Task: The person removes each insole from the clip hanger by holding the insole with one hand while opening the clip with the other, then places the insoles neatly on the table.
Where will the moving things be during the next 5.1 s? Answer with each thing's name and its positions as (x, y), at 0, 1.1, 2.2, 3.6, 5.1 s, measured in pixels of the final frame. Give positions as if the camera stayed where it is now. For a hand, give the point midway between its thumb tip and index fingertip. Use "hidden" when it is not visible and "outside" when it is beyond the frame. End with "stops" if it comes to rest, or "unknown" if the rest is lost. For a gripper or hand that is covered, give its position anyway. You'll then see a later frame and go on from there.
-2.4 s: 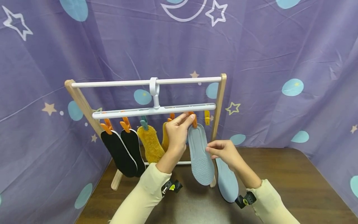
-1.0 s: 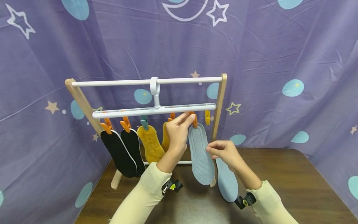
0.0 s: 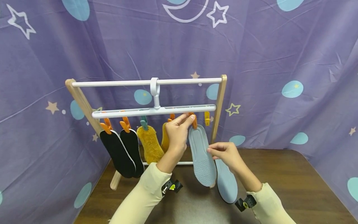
light blue insole: (202, 156) (202, 156) (208, 160) (225, 161) (228, 166)
right hand: (204, 149) (204, 150) (209, 153) (226, 154) (229, 158)

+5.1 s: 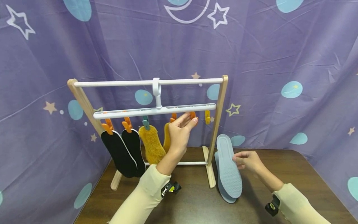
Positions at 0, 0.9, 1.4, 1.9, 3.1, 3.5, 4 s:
light blue insole: (228, 166) (227, 170) (228, 170) stops
right hand: (229, 158) (228, 163) (228, 164) stops

